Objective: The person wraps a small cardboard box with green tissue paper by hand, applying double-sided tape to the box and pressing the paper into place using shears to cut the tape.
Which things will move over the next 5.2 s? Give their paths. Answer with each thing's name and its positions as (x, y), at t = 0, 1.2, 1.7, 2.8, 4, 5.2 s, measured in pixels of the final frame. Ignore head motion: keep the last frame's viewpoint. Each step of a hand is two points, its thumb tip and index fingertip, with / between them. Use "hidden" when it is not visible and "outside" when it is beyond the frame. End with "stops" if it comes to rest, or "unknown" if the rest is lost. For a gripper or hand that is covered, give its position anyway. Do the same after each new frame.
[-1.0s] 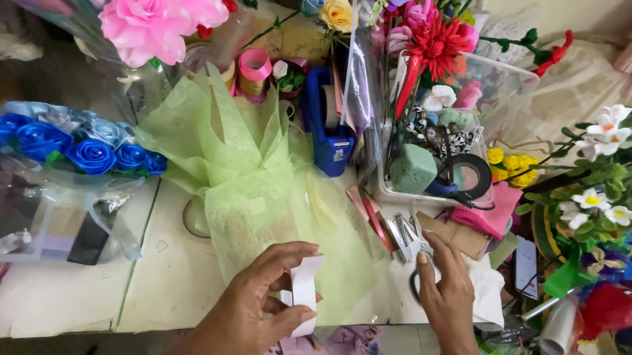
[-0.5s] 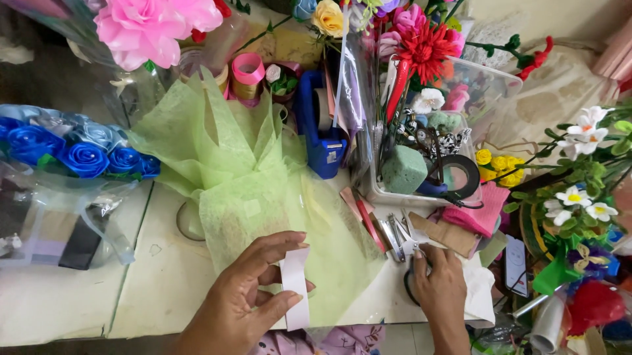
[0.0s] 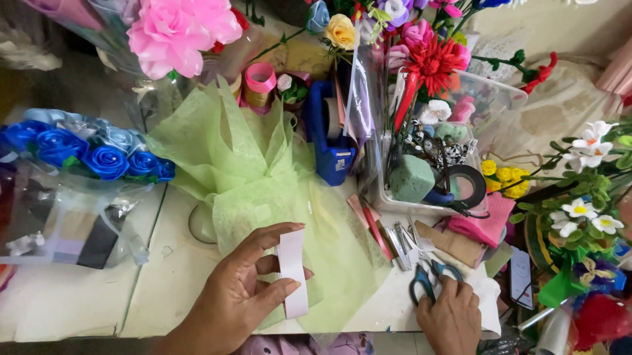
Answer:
scissors with blue and black handles: (424, 258) hidden (361, 257) (348, 272) (348, 264) (349, 276)
roll of white double-sided tape: (291, 275) (231, 234) (251, 275) (261, 290) (260, 296) (256, 280)
small white piece of tape: hidden hidden hidden hidden (287, 236) (272, 210)
left hand: (296, 282)/(301, 232) (232, 238)/(232, 188) (255, 279)/(276, 226) (266, 292)/(294, 247) (271, 295)/(298, 227) (268, 281)/(278, 199)

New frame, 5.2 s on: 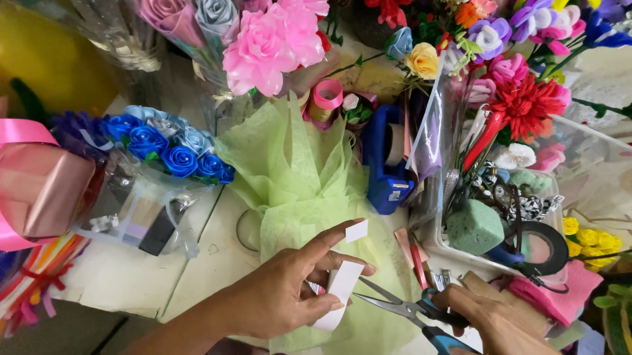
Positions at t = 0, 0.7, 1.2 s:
small white piece of tape: (357, 231) (366, 240) (367, 241)
left hand: (343, 301)/(363, 221) (346, 311)/(372, 230) (346, 309)/(374, 231)
right hand: outside/(440, 320) (434, 342)/(429, 307) (436, 342)/(427, 308)

